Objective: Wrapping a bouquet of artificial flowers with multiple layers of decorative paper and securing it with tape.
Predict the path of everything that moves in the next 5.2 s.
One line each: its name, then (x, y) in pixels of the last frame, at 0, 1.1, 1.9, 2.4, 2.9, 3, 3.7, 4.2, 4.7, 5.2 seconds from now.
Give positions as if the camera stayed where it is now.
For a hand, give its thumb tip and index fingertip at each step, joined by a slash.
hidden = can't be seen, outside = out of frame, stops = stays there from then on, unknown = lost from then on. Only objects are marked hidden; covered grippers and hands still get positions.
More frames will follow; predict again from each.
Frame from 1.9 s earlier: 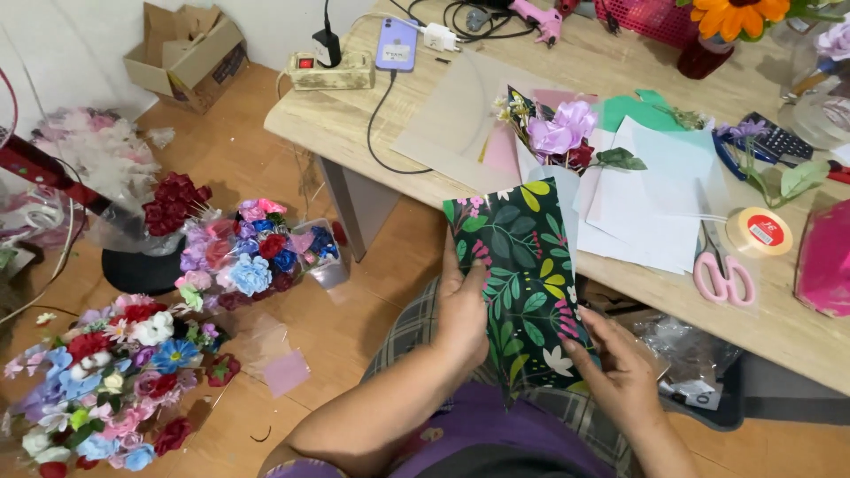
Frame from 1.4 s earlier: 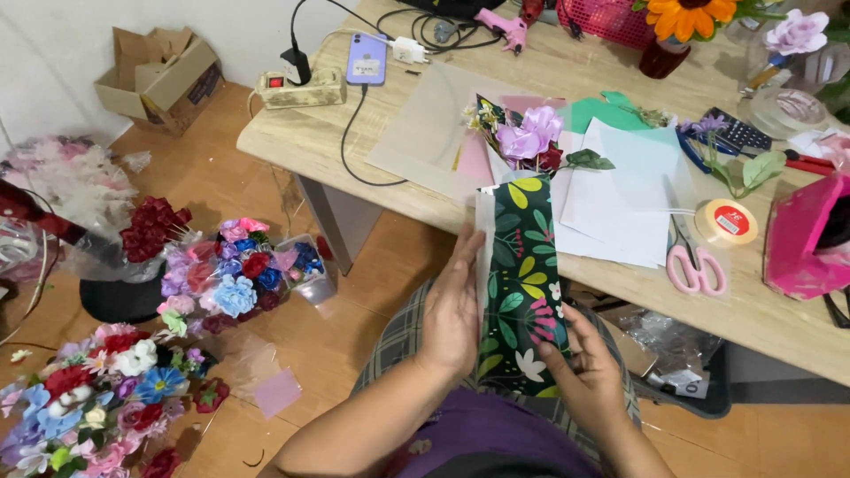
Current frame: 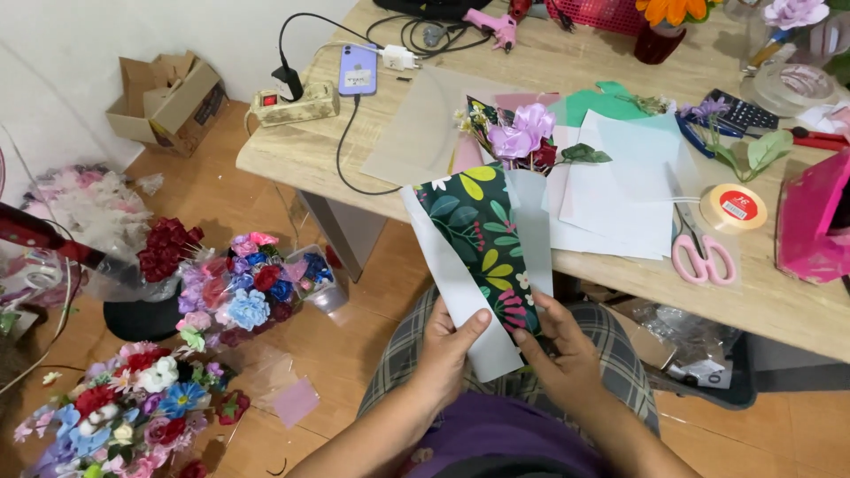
dark green floral wrapping paper with white back: (478, 266) (433, 215) (446, 217) (460, 262) (454, 269) (450, 266) (390, 252) (380, 244) (395, 238) (444, 200)
purple rose bouquet in grey-blue wrap: (526, 179) (540, 192) (524, 186) (476, 207) (478, 216) (473, 214) (407, 190) (404, 190) (421, 182) (474, 139)
translucent pale pink sheet: hidden (479, 155) (479, 155) (479, 155) (531, 160) (530, 158) (591, 155) (637, 200) (612, 203) (604, 197)
left hand: (485, 314)/(472, 285) (438, 256)/(426, 244) (451, 247)/(447, 239) (486, 295)/(463, 272) (481, 306)/(457, 274) (474, 305)/(451, 273) (422, 294)/(407, 257) (417, 292)/(400, 251) (430, 288)/(414, 245) (473, 238)/(461, 201)
right hand: (522, 338)/(536, 294) (542, 321)/(542, 284) (531, 318)/(542, 278) (502, 343)/(510, 303) (528, 223)/(531, 217) (528, 215)/(525, 220) (612, 188)/(615, 182) (682, 273)/(721, 241) (655, 264)/(671, 235) (654, 229)/(682, 209)

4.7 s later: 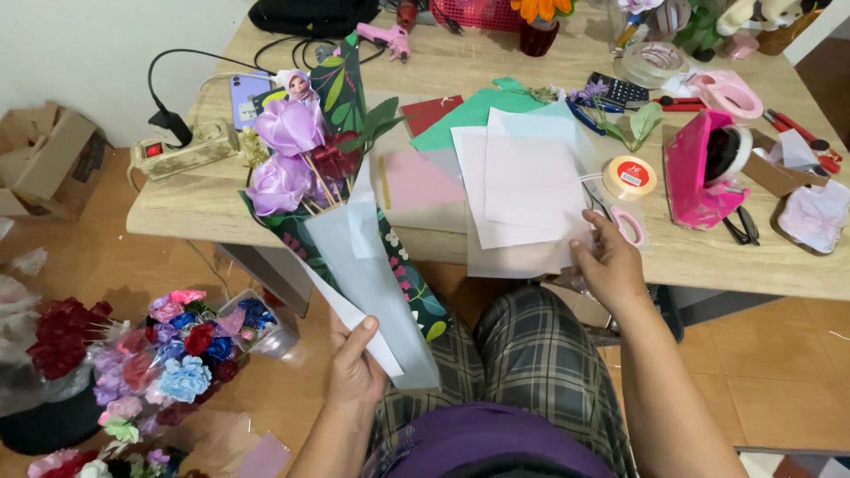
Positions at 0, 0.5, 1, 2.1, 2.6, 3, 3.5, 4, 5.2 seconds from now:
dark green floral wrapping paper with white back: (325, 276) (370, 226) (381, 213) (428, 254) (437, 281) (418, 286) (420, 274) (455, 261) (406, 323)
purple rose bouquet in grey-blue wrap: (339, 215) (384, 163) (391, 157) (454, 191) (477, 234) (508, 195) (519, 189) stops
translucent pale pink sheet: (529, 197) (520, 197) (468, 154) stops
pink-handled scissors: (619, 220) (619, 220) (606, 211) (574, 221) stops
left hand: (373, 320)/(348, 277) (406, 258)/(387, 222) (416, 242)/(395, 209) (463, 290)/(432, 254) (463, 320)/(437, 291) (415, 321)/(405, 295) (419, 347)/(419, 298) (427, 330)/(384, 291) (333, 331)/(340, 289)
right hand: (578, 245)/(585, 215) (570, 212)/(589, 189) (598, 228)/(623, 208) (506, 275)/(512, 257) (489, 292)/(491, 276) (518, 241)/(528, 239) (508, 300)/(517, 270) (512, 321)/(509, 316) (466, 376)/(452, 374)

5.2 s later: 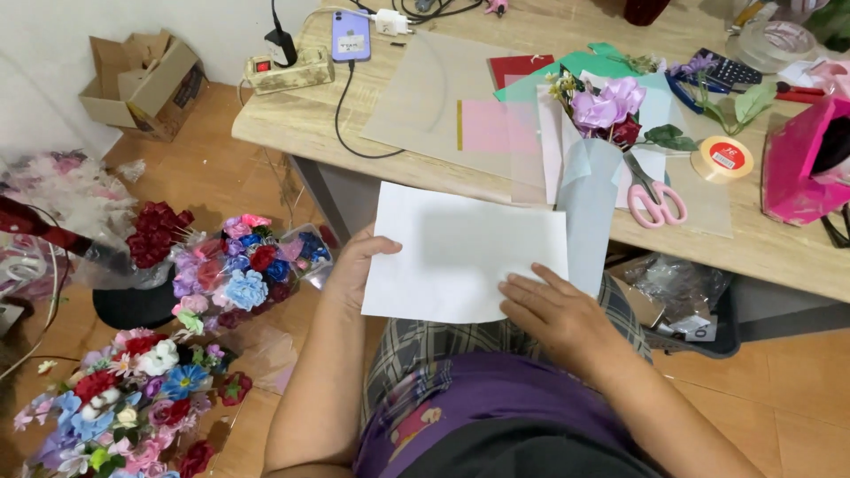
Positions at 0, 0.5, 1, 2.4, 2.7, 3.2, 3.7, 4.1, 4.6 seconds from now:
dark green floral wrapping paper with white back: (465, 255) (471, 161) (478, 170) (462, 150) (459, 151) stops
left hand: (394, 252)/(405, 218) (376, 146)/(357, 129) (400, 207)/(426, 178) (466, 184)/(454, 146) (496, 197)/(480, 157) (493, 202)/(483, 161) (493, 212)/(482, 169) (495, 212)/(487, 172) (490, 220)/(489, 179)
right hand: (516, 308)/(503, 303) (530, 208)/(515, 195) (526, 198)/(513, 194) (521, 163)/(530, 162) (519, 163)/(529, 161) (512, 161)/(530, 156) (521, 159)/(531, 154) (528, 160)/(533, 155) (692, 133)/(705, 118)

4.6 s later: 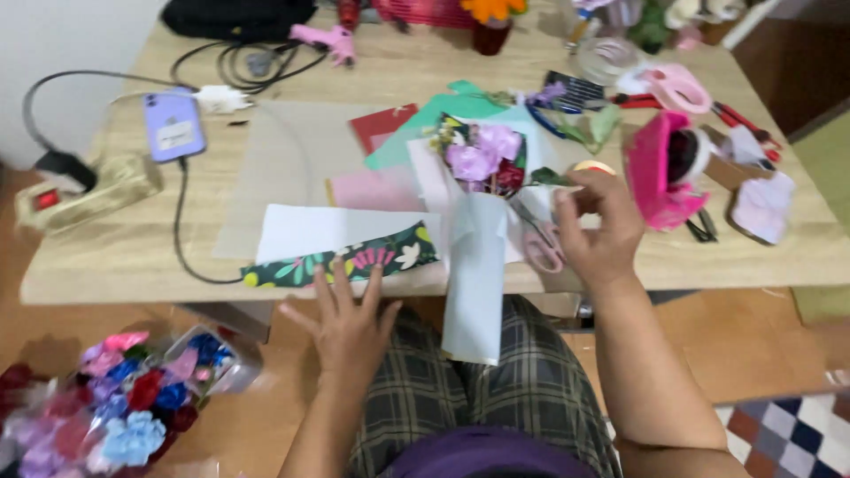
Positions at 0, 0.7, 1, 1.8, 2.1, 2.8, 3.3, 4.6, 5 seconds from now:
left hand: (396, 304)/(381, 267) (398, 300)/(377, 266) (398, 300)/(376, 266) (398, 303)/(377, 264) (398, 302)/(378, 259) (401, 308)/(386, 259) (400, 308)/(386, 259) (398, 315)/(387, 266) (372, 316)/(327, 313)
right hand: (565, 190)/(572, 176) (695, 178)/(697, 187) (700, 179)/(702, 189) (694, 205)/(700, 198) (687, 207)/(690, 210) (404, 235)/(407, 237) (369, 230)/(368, 230) (394, 240)/(409, 220) (408, 271)/(400, 235)

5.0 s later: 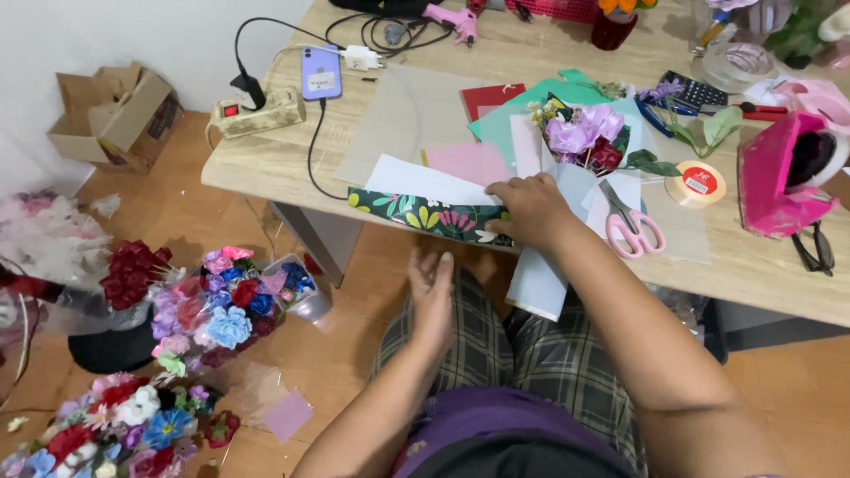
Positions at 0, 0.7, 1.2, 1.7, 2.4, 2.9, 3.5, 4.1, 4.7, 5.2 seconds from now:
dark green floral wrapping paper with white back: (432, 202) (421, 214) (439, 182) (513, 153) (493, 195) (430, 224) (427, 235) (410, 240) (422, 257) (407, 244)
purple rose bouquet in grey-blue wrap: (571, 179) (567, 185) (646, 179) (613, 215) (598, 247) (560, 253) (546, 281) (527, 290) (551, 309) (545, 310)
left hand: (451, 253)/(411, 247) (448, 260)/(428, 235) (464, 247)/(447, 224) (523, 267)/(512, 234) (545, 319)/(514, 259) (550, 365)/(476, 267) (526, 374)/(473, 288) (432, 327)/(432, 276) (470, 377)/(433, 300) (419, 328)/(424, 269)
right hand: (489, 227)/(488, 195) (531, 274)/(595, 247) (556, 320)/(642, 284) (537, 373)/(612, 344) (520, 383)/(580, 340) (517, 396)/(561, 344) (526, 379)/(574, 303) (526, 380)/(570, 303) (529, 396)/(585, 300) (525, 398)/(558, 319)

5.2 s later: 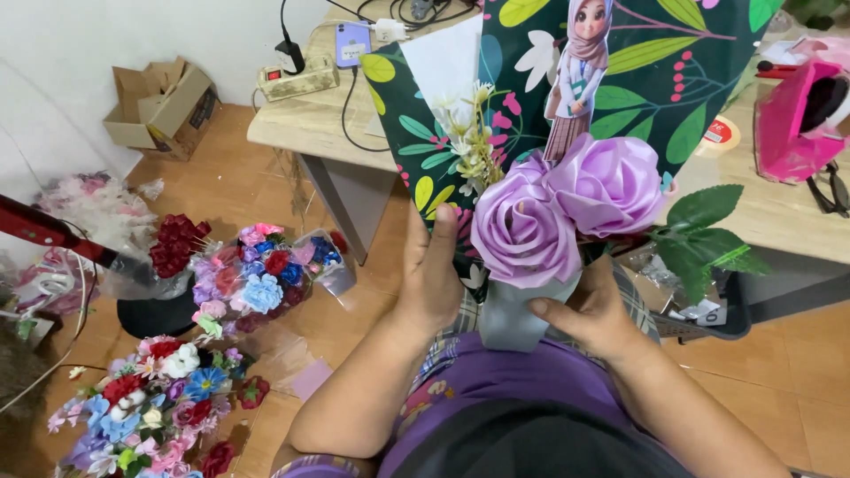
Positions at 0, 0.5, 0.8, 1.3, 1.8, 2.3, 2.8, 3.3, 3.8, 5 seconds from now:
dark green floral wrapping paper with white back: (428, 133) (416, 141) (419, 150) (313, 144) (390, 144) (467, 97) (476, 84) (486, 78) (479, 70) (528, 119)
purple rose bouquet in grey-blue wrap: (551, 219) (540, 226) (546, 219) (443, 197) (484, 185) (552, 167) (553, 164) (565, 165) (558, 163) (471, 189)
left hand: (437, 206)/(442, 162) (437, 214)/(430, 171) (447, 222)/(440, 184) (387, 226)/(361, 189) (436, 229)/(388, 190) (515, 242)/(485, 192) (536, 257)/(498, 202) (541, 261)/(507, 203) (540, 258)/(508, 199) (495, 259)/(496, 226)
right hand: (532, 301)/(563, 225) (537, 293)/(561, 230) (556, 287)/(578, 218) (471, 270)/(482, 205) (506, 245)/(514, 193) (549, 218)/(571, 172) (539, 219)/(581, 174) (543, 223)/(589, 177) (535, 224)/(554, 215) (511, 244)/(585, 157)

